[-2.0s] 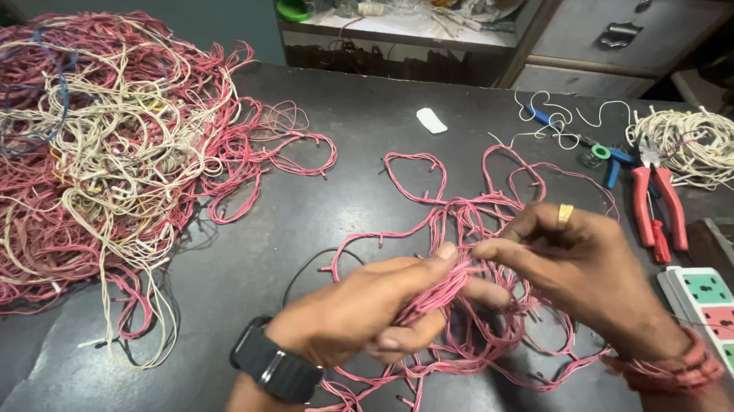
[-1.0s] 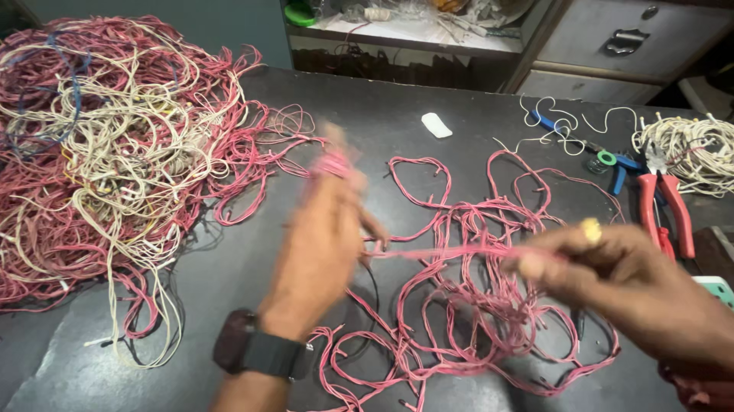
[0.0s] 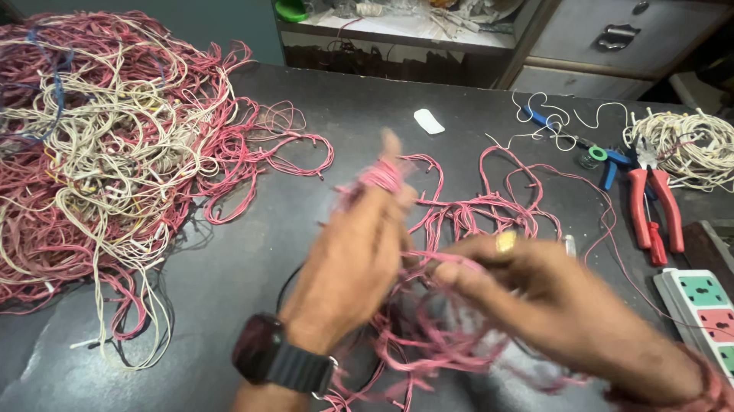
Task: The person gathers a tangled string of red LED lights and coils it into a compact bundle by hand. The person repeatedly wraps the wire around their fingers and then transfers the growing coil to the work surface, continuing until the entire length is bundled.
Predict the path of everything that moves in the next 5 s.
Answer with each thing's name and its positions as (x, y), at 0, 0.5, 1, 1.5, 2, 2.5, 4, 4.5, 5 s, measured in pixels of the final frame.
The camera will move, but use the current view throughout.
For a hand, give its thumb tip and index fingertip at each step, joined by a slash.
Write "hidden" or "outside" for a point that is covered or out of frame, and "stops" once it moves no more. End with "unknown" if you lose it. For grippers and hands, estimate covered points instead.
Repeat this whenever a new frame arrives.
pink-red LED light string: (430, 261) (429, 257) (373, 239) (418, 224) (399, 242) (384, 238) (447, 239) (413, 239) (419, 240)
left hand: (400, 195)/(393, 143) (368, 193)/(452, 251) (266, 135)/(367, 113) (181, 120)/(289, 99) (349, 176)/(458, 195) (137, 113)/(175, 83) (364, 181)/(431, 203) (347, 175)/(438, 172) (366, 190)/(359, 163)
right hand: (444, 284)/(427, 276) (480, 292)/(468, 251) (406, 306)/(409, 244) (557, 200)/(540, 194) (430, 292)/(409, 252) (410, 328)/(396, 308) (584, 209)/(609, 175) (449, 238)/(444, 278) (437, 279)/(417, 276)

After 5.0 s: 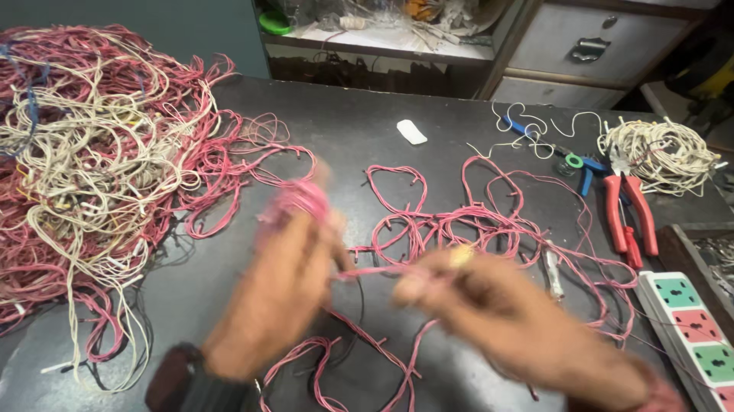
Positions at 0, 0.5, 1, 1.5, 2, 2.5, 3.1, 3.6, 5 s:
pink-red LED light string: (401, 252) (382, 251) (422, 249) (379, 259) (420, 285) (383, 247) (389, 257) (402, 243) (449, 266)
left hand: (347, 203)/(341, 176) (242, 184)/(324, 159) (411, 259)/(400, 313) (226, 179)/(263, 157) (410, 250)/(470, 326) (270, 164)/(294, 143) (301, 184)/(382, 173) (332, 180)/(324, 129) (320, 196)/(349, 217)
right hand: (419, 291)/(400, 288) (399, 291)/(410, 315) (455, 271)/(462, 261) (386, 349)/(386, 346) (452, 267)/(453, 257) (401, 339)/(392, 329) (437, 289)/(454, 284) (427, 342)/(405, 309) (644, 208)/(658, 181)

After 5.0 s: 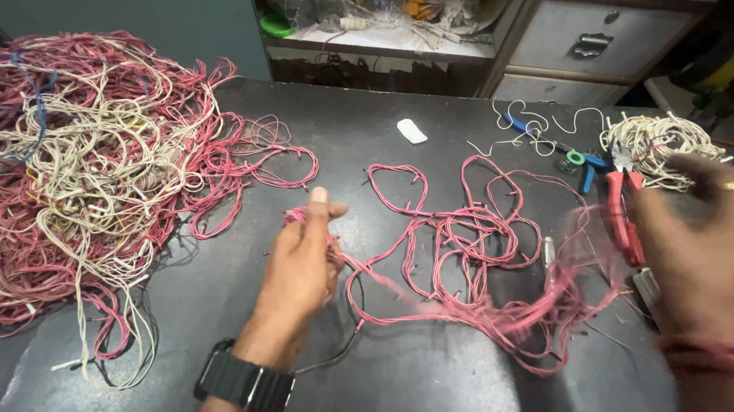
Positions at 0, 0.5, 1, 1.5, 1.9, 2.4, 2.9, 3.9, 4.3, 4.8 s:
pink-red LED light string: (447, 263) (411, 247) (404, 243) (415, 249) (394, 254) (402, 234) (447, 267) (406, 251) (417, 279) (378, 252)
left hand: (319, 196)/(348, 216) (336, 202)/(371, 227) (268, 172)/(355, 156) (408, 235)/(384, 255) (300, 175)/(402, 196) (391, 235)/(347, 184) (420, 285)/(414, 360) (280, 167)/(347, 159) (370, 223)/(434, 255) (226, 180)/(305, 153)
right hand: (644, 203)/(657, 176) (423, 291)/(411, 280) (430, 294)/(446, 306) (439, 290)/(432, 278) (453, 267)/(469, 289) (413, 317)/(399, 308) (488, 257)/(469, 198) (542, 227)/(533, 192) (456, 235)/(420, 230) (368, 329)/(387, 354)

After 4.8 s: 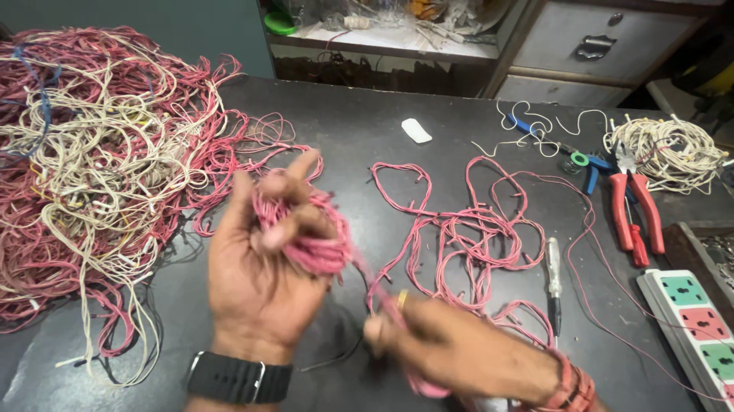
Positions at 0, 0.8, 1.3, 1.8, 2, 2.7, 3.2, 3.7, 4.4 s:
pink-red LED light string: (384, 252) (430, 276) (387, 235) (390, 229) (389, 228) (376, 239) (404, 235) stops
left hand: (233, 177)/(312, 151) (381, 231)/(446, 362) (194, 149)/(289, 131) (89, 181)/(159, 137) (126, 157)/(179, 132) (257, 164)/(321, 158) (339, 194)/(357, 168) (421, 252)/(412, 225) (406, 239)/(381, 207)
right hand: (373, 329)/(392, 354) (489, 246)/(475, 234) (470, 251)/(456, 281) (579, 228)/(598, 254) (609, 227)/(631, 258) (413, 298)/(403, 258) (438, 259)/(426, 241) (460, 249)/(443, 228) (436, 247)/(431, 222)

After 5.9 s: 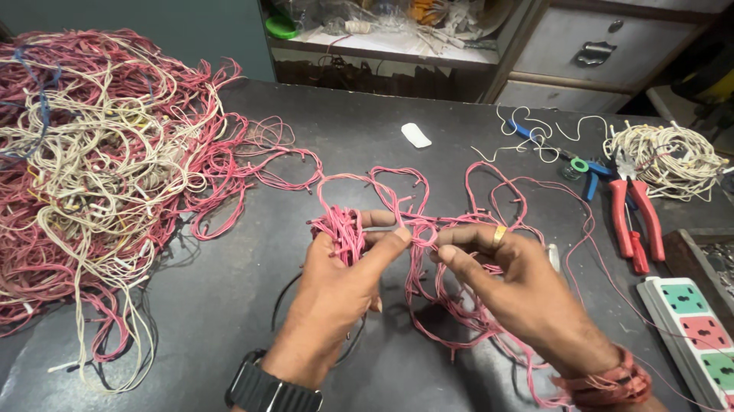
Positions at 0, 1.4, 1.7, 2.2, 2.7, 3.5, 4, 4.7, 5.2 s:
pink-red LED light string: (415, 240) (418, 246) (418, 241) (419, 254) (425, 255) (415, 265) (417, 260) (435, 313) (465, 300)
left hand: (404, 231)/(394, 223) (412, 225)/(412, 234) (412, 252)/(404, 247) (356, 205)/(365, 249) (381, 208)/(366, 255) (395, 238)/(403, 273) (379, 203)/(381, 282) (433, 269)/(455, 312) (445, 270)/(445, 305)
right hand: (443, 258)/(433, 245) (445, 249)/(438, 234) (458, 244)/(450, 214) (460, 256)/(452, 236) (513, 225)/(494, 216) (422, 280)/(414, 275) (429, 291)/(400, 277) (457, 341)/(414, 266) (474, 267)/(453, 264)

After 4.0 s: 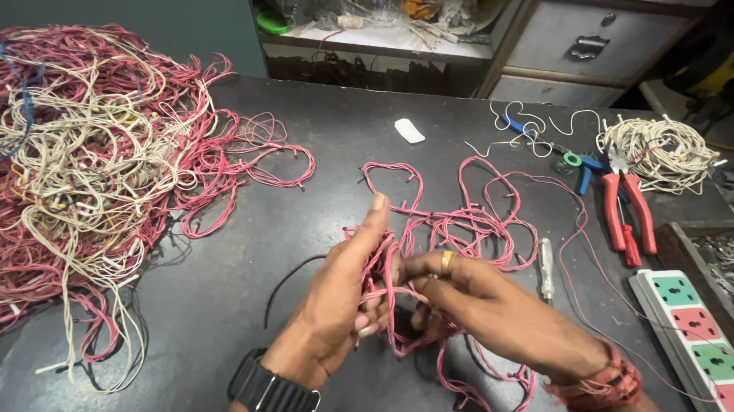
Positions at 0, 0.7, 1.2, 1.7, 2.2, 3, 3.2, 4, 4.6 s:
pink-red LED light string: (413, 257) (430, 310) (461, 296) (494, 264) (437, 272) (374, 235) (371, 235) (372, 225) (427, 282)
left hand: (373, 201)/(376, 279) (428, 266)/(450, 309) (440, 267)/(441, 301) (400, 224)/(357, 187) (452, 257)/(460, 293) (236, 164)/(282, 157) (271, 173)/(301, 164) (230, 168)/(284, 145) (397, 230)/(420, 310)
right hand: (425, 288)/(396, 275) (453, 338)/(410, 264) (470, 263)/(449, 260) (574, 210)/(539, 202) (465, 243)/(429, 234) (399, 299)/(431, 317) (379, 359)/(395, 350) (399, 317)/(418, 336) (474, 252)/(492, 256)

